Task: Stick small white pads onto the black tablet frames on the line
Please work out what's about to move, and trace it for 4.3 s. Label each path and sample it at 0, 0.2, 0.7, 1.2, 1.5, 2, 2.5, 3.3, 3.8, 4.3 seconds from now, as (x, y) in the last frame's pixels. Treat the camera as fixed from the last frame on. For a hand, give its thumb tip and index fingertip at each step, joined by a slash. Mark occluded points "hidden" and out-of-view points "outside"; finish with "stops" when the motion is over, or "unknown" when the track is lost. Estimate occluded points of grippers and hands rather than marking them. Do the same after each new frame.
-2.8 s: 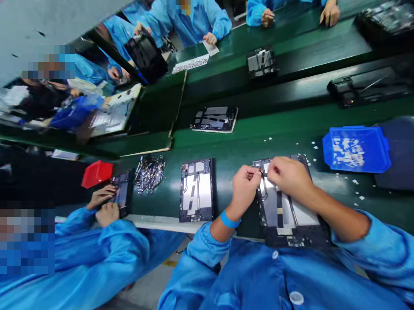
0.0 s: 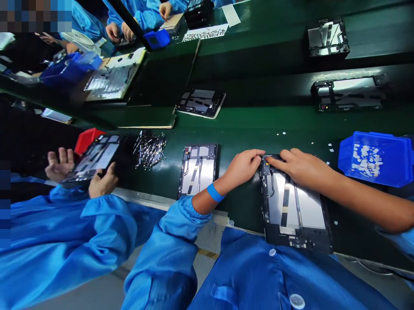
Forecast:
small piece of tape: hidden hidden hidden hidden hidden outside (314, 185) (278, 161) hidden hidden
left hand: (259, 159)/(265, 155) (267, 158)/(267, 159) (264, 158)/(262, 161) (277, 153)/(271, 153) (287, 167)/(277, 164) (289, 181)/(280, 176) (292, 182)/(290, 174) (274, 160)/(275, 164) (274, 158)/(276, 162) (276, 157)/(277, 163)
right hand: (287, 166)/(269, 161) (287, 167)/(271, 160) (286, 164)/(275, 161) outside outside outside (325, 188)/(319, 192) (294, 165)/(279, 161) stops

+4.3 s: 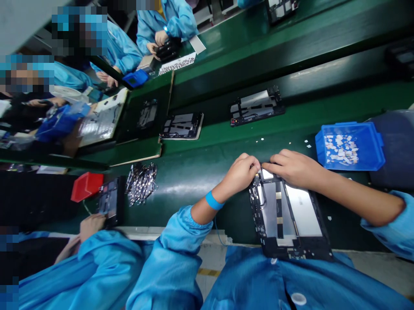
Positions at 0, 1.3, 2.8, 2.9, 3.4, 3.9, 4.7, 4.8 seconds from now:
left hand: (257, 166)/(259, 171) (256, 166)/(258, 170) (251, 169)/(255, 162) (250, 170)/(255, 163) (251, 170)/(256, 163) (252, 170)/(256, 163) (252, 170)/(254, 167) (253, 170)/(255, 168)
right hand: (276, 168)/(263, 166) (278, 169)/(264, 167) (269, 165)/(261, 160) (269, 164)/(264, 158) (262, 168)/(263, 159) (265, 170)/(259, 159) (265, 168)/(264, 160) (265, 169)/(264, 161)

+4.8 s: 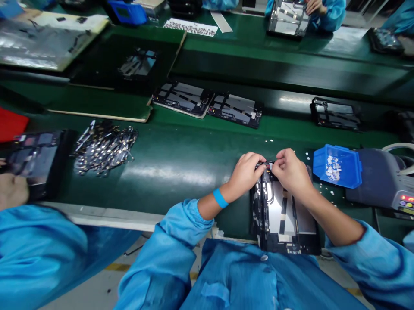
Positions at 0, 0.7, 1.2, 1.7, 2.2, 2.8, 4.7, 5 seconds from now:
black tablet frame with white edge: (183, 97) (183, 97) (183, 97) (183, 97) (183, 97) (183, 97) hidden (166, 83)
left hand: (263, 165)/(265, 164) (264, 169)/(266, 168) (263, 169)/(266, 166) (262, 172)/(265, 166) (260, 172)/(264, 165) (254, 180)/(261, 165) unknown
right hand: (275, 167)/(277, 159) (275, 167)/(275, 163) (282, 173)/(272, 166) (282, 173)/(268, 166) (287, 170)/(273, 164) (318, 183)/(308, 171) unknown

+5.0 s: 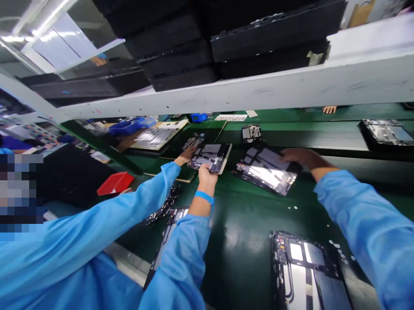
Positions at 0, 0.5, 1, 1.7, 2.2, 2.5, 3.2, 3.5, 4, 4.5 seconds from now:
black tablet frame with white edge: (210, 157) (228, 164) (249, 172) outside outside stops
black tablet frame: (259, 178) (258, 183) (258, 188) hidden hidden hidden hidden hidden hidden hidden

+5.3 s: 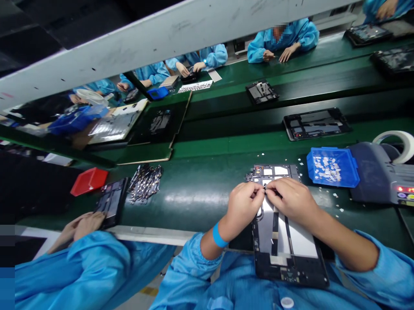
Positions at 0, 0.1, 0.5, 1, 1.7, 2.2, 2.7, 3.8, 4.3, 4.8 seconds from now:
left hand: (260, 191)/(263, 194) (261, 192)/(264, 195) (256, 189)/(259, 192) (256, 189)/(254, 189) (256, 191)/(257, 192) (257, 192)/(258, 193) (251, 189)/(251, 189) (249, 187)/(255, 181) (246, 183)/(257, 181) (244, 184)/(259, 183)
right hand: (270, 189)/(268, 192) (269, 188)/(268, 192) (299, 176)/(300, 183) (264, 187)/(263, 191) (267, 188)/(264, 190) (267, 187)/(267, 194) (329, 167)/(329, 173) (263, 178)/(268, 184) (274, 187)/(262, 182) (275, 189)/(259, 184)

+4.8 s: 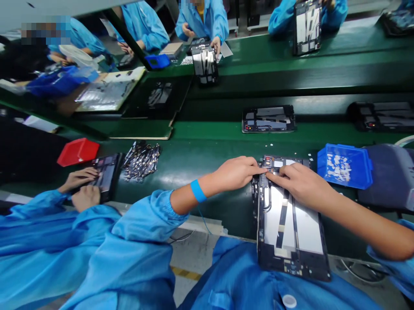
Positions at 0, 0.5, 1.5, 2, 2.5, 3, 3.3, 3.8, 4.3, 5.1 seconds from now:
small piece of tape: hidden hidden hidden hidden (396, 217) (292, 174) hidden hidden hidden hidden
left hand: (252, 174)/(268, 174) (253, 178)/(265, 174) (251, 174)/(256, 165) (251, 175)/(254, 166) (251, 178)/(255, 170) (295, 177)/(288, 176) (262, 165)/(260, 169) (262, 181)/(259, 183) (266, 170)/(267, 174) (270, 167)/(268, 172)
right hand: (285, 181)/(268, 175) (282, 183)/(267, 175) outside outside (400, 214)/(398, 221) (293, 180)/(286, 183) (291, 170)/(278, 166) (288, 175)/(272, 169) stops

